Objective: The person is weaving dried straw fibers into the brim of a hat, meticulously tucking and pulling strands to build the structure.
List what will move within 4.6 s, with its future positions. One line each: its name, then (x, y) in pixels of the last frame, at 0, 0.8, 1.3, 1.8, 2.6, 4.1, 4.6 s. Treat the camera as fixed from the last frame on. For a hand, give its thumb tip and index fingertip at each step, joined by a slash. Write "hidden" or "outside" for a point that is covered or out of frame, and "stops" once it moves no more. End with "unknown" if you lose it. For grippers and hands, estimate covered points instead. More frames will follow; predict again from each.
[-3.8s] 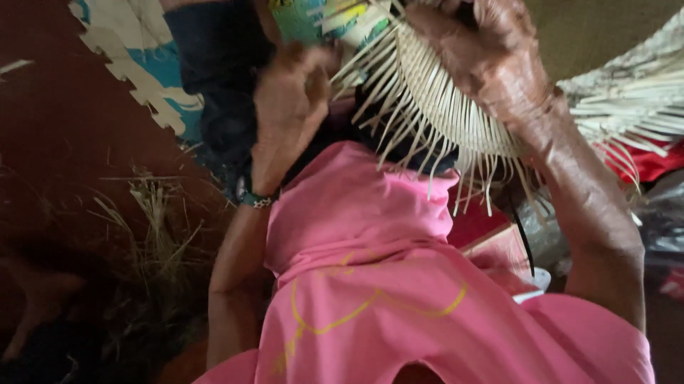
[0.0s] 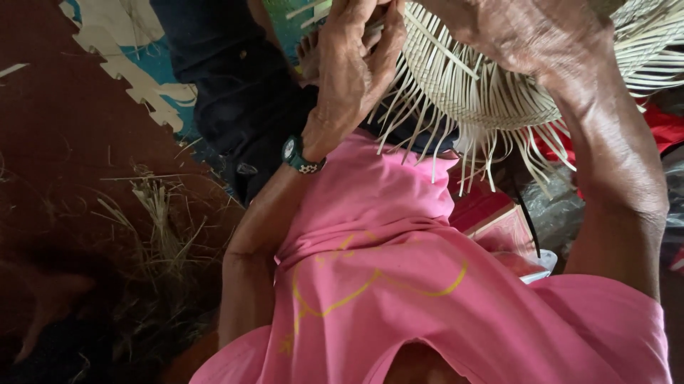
partly woven straw hat: (502, 91) (509, 89) (504, 90) (490, 97) (494, 108) (493, 102) (501, 100)
left hand: (406, 11)/outside (391, 7)/outside (404, 11)/(402, 0) (396, 17)/outside (410, 26)/(397, 7) (412, 24)/(408, 1) (410, 16)/outside
right hand: (503, 25)/(479, 10) (489, 101)/(478, 93) unknown

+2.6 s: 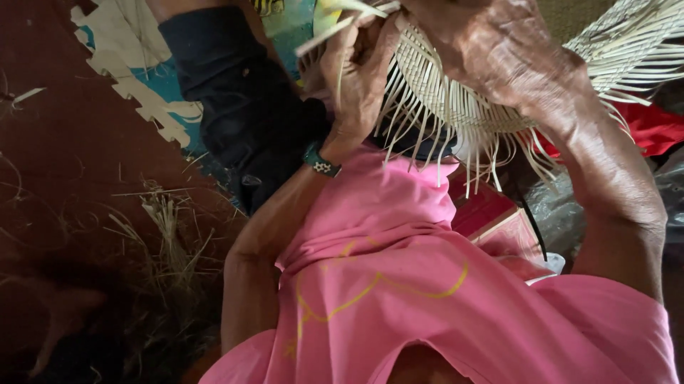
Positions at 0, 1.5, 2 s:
right hand: (429, 23)/(401, 5) (418, 17)/(414, 7) (458, 22)/(426, 0)

